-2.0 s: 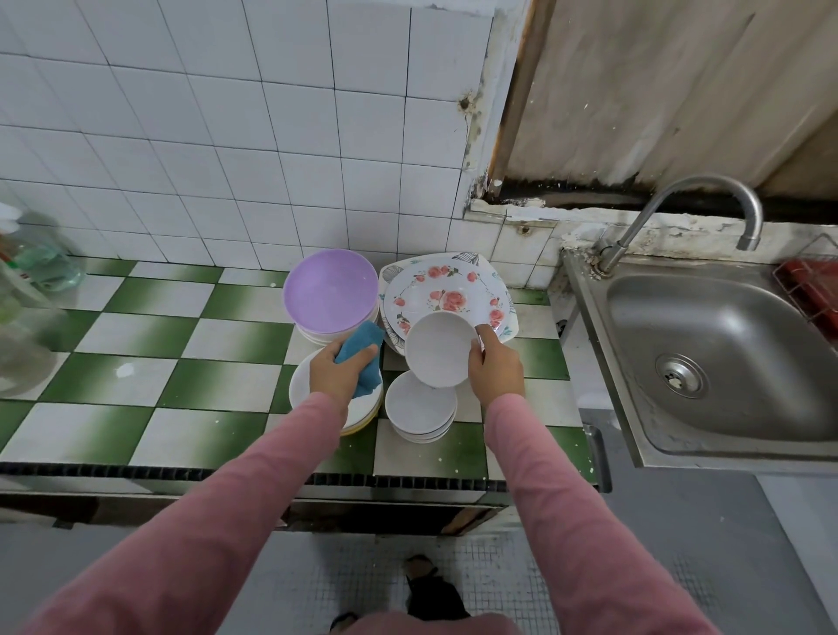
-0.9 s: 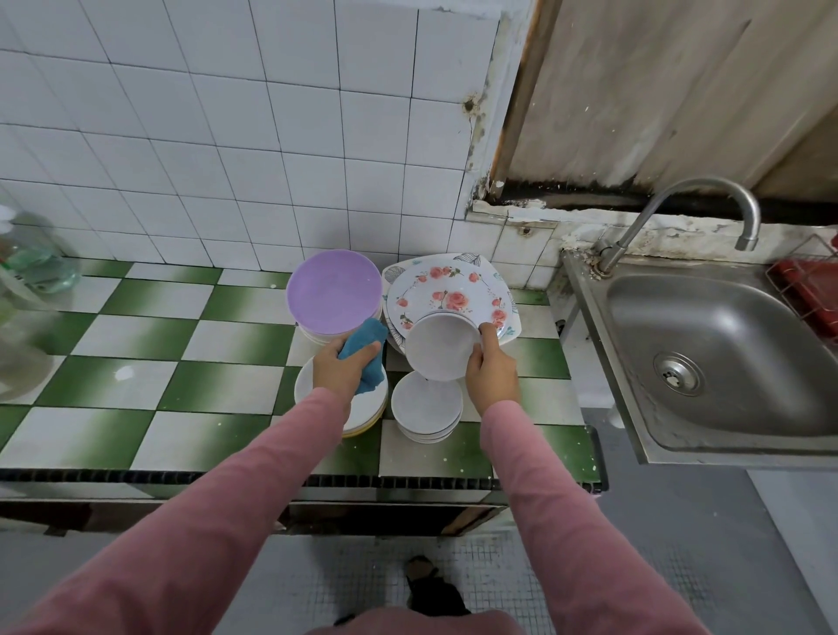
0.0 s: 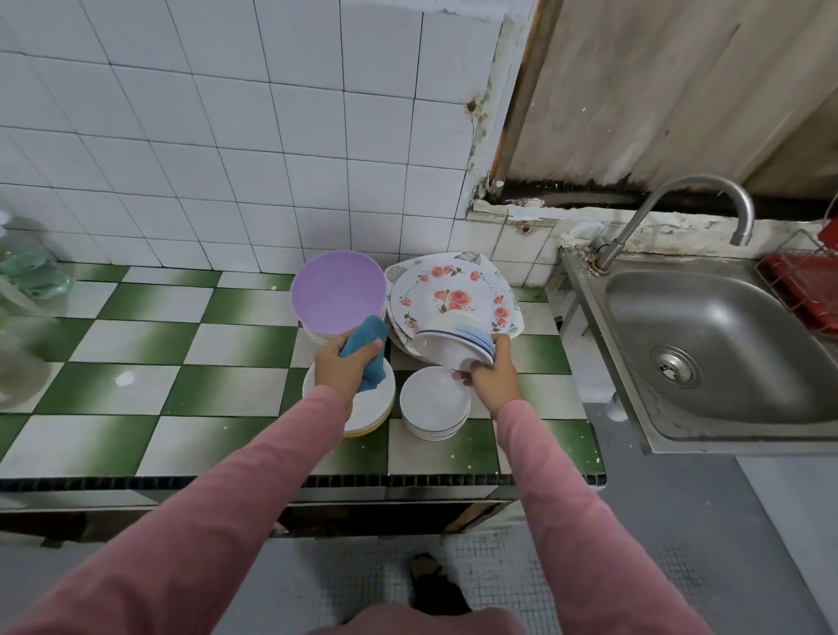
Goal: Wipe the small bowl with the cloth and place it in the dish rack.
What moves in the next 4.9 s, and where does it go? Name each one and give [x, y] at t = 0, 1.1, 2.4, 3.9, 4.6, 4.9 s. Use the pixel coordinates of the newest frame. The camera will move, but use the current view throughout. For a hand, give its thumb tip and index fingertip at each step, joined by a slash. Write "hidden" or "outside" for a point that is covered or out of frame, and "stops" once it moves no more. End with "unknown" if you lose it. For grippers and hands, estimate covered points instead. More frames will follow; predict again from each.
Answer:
blue cloth: [368, 348] [460, 299] [450, 294] [481, 310] [426, 292] [479, 260]
small white bowl with blue stripes: [453, 343] [445, 296] [453, 304] [473, 294] [488, 276] [485, 281]
left hand: [378, 340]/[361, 332] [471, 294]/[481, 288] [447, 269]/[444, 277] [497, 335]/[498, 311] [431, 263]/[429, 274] [471, 258]/[474, 240]
right hand: [478, 369]/[477, 344] [490, 276]/[442, 286] [481, 280]/[440, 290] [515, 272]/[459, 286] [522, 281]/[511, 270] [499, 267]/[485, 264]

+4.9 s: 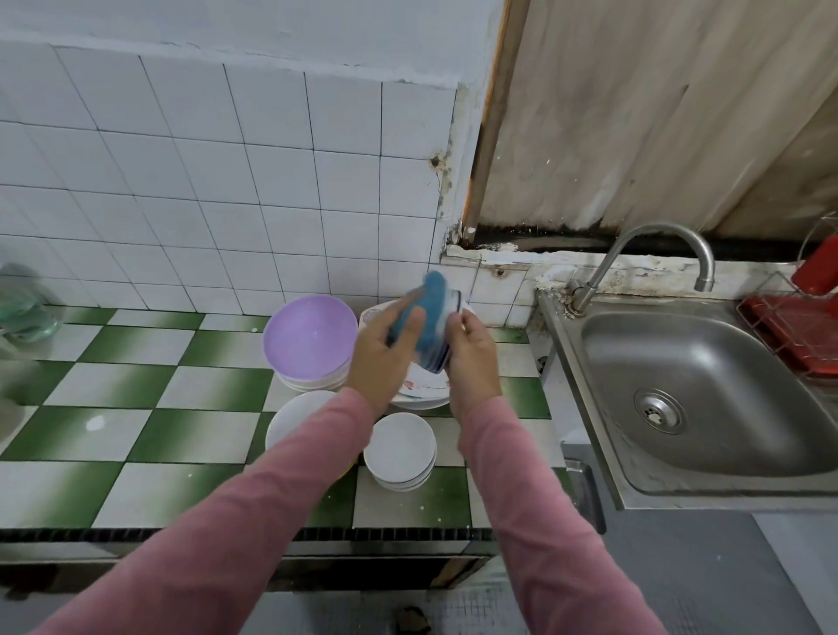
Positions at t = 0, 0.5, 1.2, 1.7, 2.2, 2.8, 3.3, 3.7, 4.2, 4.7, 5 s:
blue cloth: [426, 312] [424, 302] [386, 294] [443, 300] [412, 292] [380, 290] [431, 322] [393, 302] [413, 329] [437, 361] [423, 376]
small white bowl with blue stripes: [437, 330] [430, 349] [437, 312] [441, 323] [423, 336] [425, 310] [437, 325] [426, 355] [429, 353] [426, 355] [433, 360]
left hand: [416, 310]/[421, 292] [424, 296]/[426, 288] [381, 288]/[384, 288] [445, 315]/[448, 291] [413, 288]/[414, 278] [381, 289]/[379, 278] [425, 355]/[440, 318] [404, 325]/[394, 294] [420, 350]/[413, 297] [441, 369]/[452, 355] [434, 350]/[439, 361]
right hand: [451, 316]/[438, 313] [436, 320]/[420, 329] [482, 301]/[458, 293] [459, 304]/[439, 295] [425, 306]/[412, 317] [461, 307]/[442, 294] [459, 305]/[436, 301] [453, 316]/[428, 345] [452, 322]/[407, 334] [458, 326]/[416, 342] [465, 329]/[418, 341]

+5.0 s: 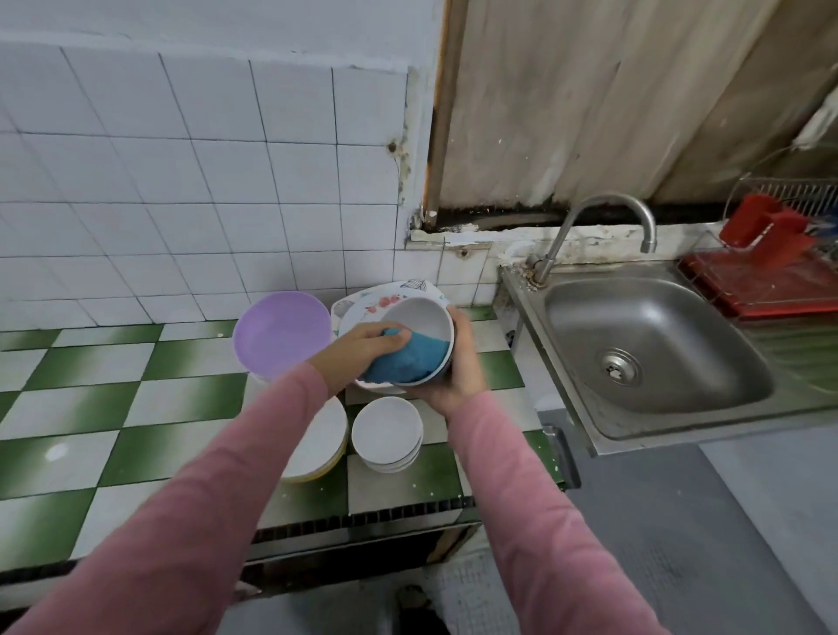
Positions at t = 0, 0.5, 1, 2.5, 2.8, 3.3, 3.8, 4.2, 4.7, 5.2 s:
blue cloth: [407, 356] [541, 375] outside outside outside outside [817, 370] [775, 499] [552, 537] [372, 476]
small white bowl with blue stripes: [414, 340] [627, 410] outside outside outside outside outside hidden hidden hidden
left hand: [416, 330]/[421, 340] [545, 350]/[552, 350] outside outside outside outside [823, 353]/[798, 361] [770, 480]/[757, 488] [543, 519]/[535, 528] [363, 454]/[353, 466]
right hand: [442, 307]/[397, 324] [679, 402]/[621, 381] outside outside outside outside [825, 346]/[793, 332] [768, 441]/[728, 425] [559, 444]/[534, 434] [415, 434]/[421, 405]

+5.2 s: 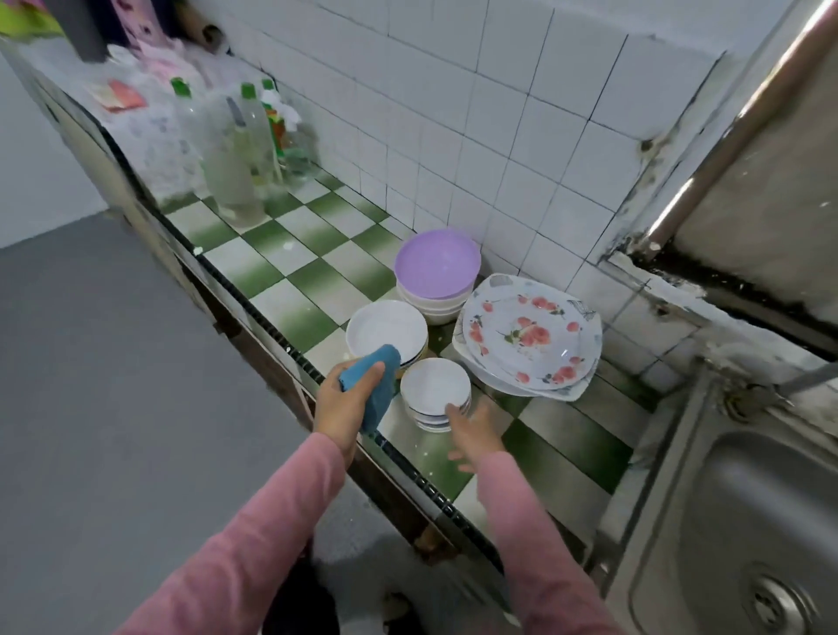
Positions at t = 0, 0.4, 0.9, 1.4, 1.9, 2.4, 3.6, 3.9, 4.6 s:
blue cloth: [375, 382] [374, 336] [389, 332] [404, 332] [405, 329] [408, 323] [416, 329] stops
small white bowl with blue stripes: [435, 388] [438, 385] [437, 386] [439, 389] [441, 388] [472, 370] [490, 376] [485, 372] [477, 365]
left hand: [381, 361]/[372, 364] [386, 321]/[379, 322] [401, 318]/[396, 316] [415, 317]/[409, 316] [416, 313]/[411, 310] [420, 308]/[412, 306] [427, 311]/[421, 309] stops
right hand: [445, 402]/[479, 394] [443, 403]/[473, 395] [452, 405]/[467, 395] [452, 414]/[469, 402] [464, 410]/[469, 382] [493, 395]/[508, 363] [506, 402]/[531, 371] [501, 396]/[526, 363] [487, 396]/[512, 367]

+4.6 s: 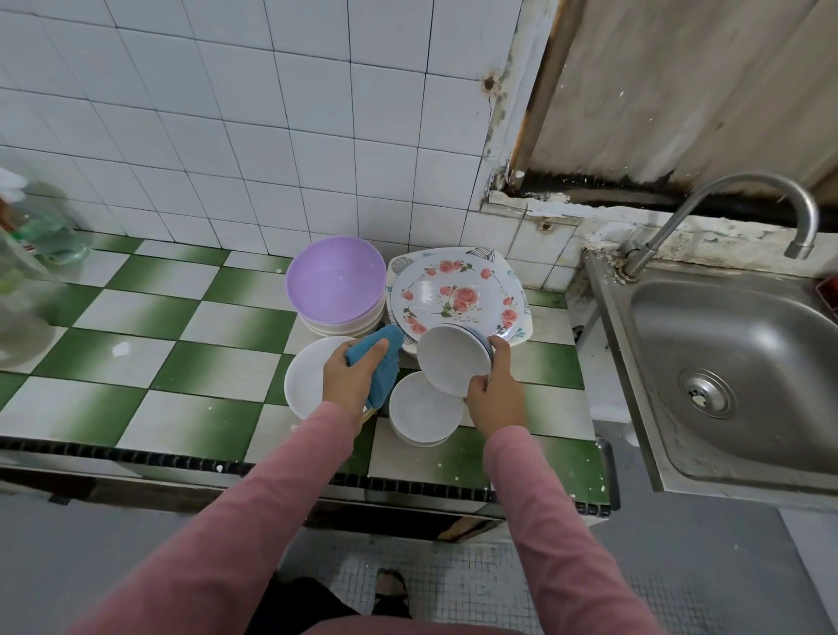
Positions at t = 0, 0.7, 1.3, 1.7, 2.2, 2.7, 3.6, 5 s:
blue cloth: [380, 363] [381, 362] [415, 318] [457, 360] [463, 370] [456, 373] [457, 374] [438, 371]
small white bowl with blue stripes: [454, 359] [476, 349] [451, 349] [439, 342] [455, 340] [453, 343] [438, 361] [433, 343]
left hand: [382, 338]/[369, 340] [383, 336]/[371, 338] [430, 324]/[419, 307] [469, 361]/[468, 352] [465, 378]/[457, 374] [471, 357]/[478, 361] [465, 375]/[464, 377] [465, 390]/[445, 372]
right hand: [483, 381]/[485, 341] [469, 391]/[482, 348] [480, 329]/[444, 334] [476, 323]/[430, 340] [487, 316]/[442, 327] [486, 320]/[437, 334] [472, 338]/[424, 352] [472, 317]/[425, 334]

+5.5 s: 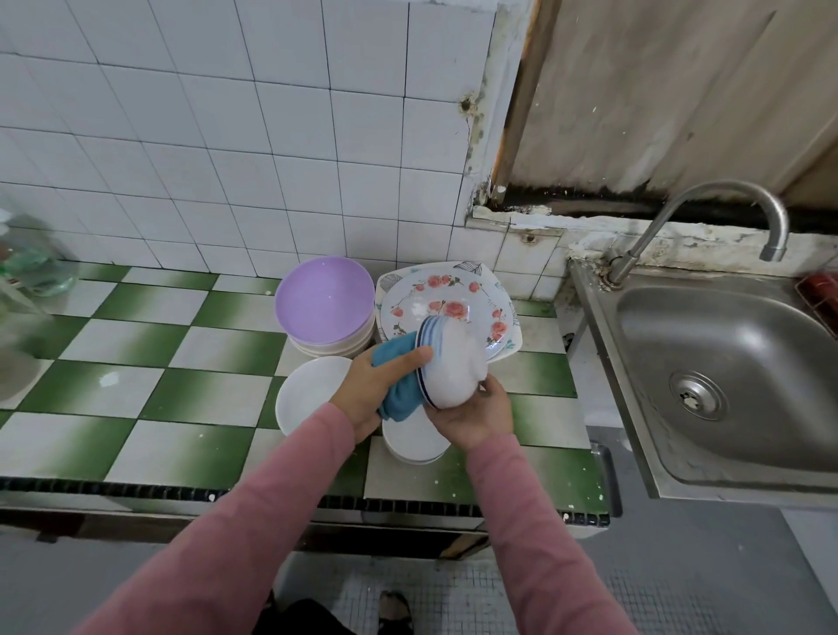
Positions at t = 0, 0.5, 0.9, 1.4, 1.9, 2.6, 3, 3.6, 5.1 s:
blue cloth: [399, 374] [437, 325] [452, 315] [453, 319] [419, 321] [417, 337] [414, 332] [437, 328] [425, 334]
small white bowl with blue stripes: [452, 361] [455, 336] [454, 350] [453, 357] [462, 321] [450, 353] [455, 327] [455, 335] [465, 346]
left hand: [425, 349]/[420, 341] [438, 319]/[435, 300] [454, 302]/[455, 283] [452, 304]/[456, 296] [418, 309]/[407, 296] [423, 295]/[429, 303] [404, 309]/[404, 295] [434, 298]/[430, 274] [423, 298]/[425, 299]
right hand: [464, 361]/[439, 353] [465, 330]/[455, 320] [466, 321]/[450, 320] [465, 333]/[457, 347] [493, 321]/[473, 308] [469, 329]/[460, 333] [488, 324]/[471, 309] [458, 312]/[455, 332] [444, 360]/[479, 312]

